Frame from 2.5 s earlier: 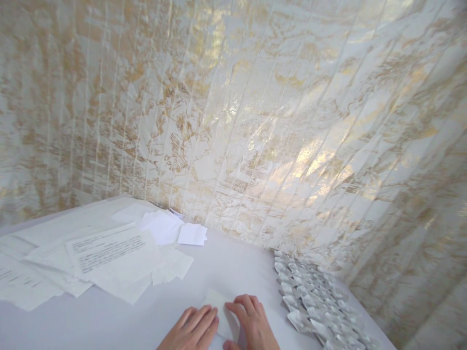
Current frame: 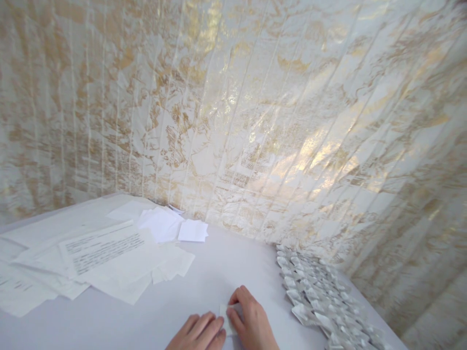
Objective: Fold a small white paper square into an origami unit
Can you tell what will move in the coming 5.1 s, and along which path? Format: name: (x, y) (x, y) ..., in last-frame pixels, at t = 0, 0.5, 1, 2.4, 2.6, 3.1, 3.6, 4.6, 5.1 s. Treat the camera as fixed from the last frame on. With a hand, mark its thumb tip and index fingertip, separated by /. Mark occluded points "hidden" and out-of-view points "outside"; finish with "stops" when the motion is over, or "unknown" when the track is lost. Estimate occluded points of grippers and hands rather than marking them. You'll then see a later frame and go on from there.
small folded white paper square: (228, 319) (231, 320) (236, 315) (225, 306) (223, 306) (223, 307) (223, 307) (218, 304) (221, 309)
right hand: (236, 312)/(229, 310) (247, 344)/(226, 302) (253, 336)/(230, 296) (241, 313)/(236, 305) (239, 311)/(234, 308) (240, 310)/(233, 310) (240, 310)/(232, 309) (239, 318)/(228, 306) (232, 338)/(226, 312)

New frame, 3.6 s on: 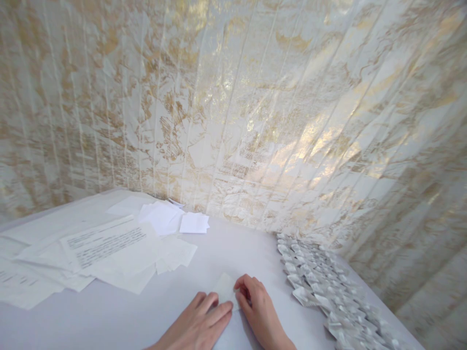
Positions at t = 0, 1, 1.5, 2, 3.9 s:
small folded white paper square: (225, 293) (221, 290) (224, 295) (221, 299) (221, 302)
left hand: (223, 347)/(235, 318) (222, 329)/(231, 316) (197, 310)/(223, 292) (215, 304)/(212, 315) (214, 289)/(221, 292)
right hand: (242, 294)/(235, 294) (242, 302)/(231, 292) (235, 320)/(229, 297) (234, 315)/(223, 296) (230, 321)/(220, 296)

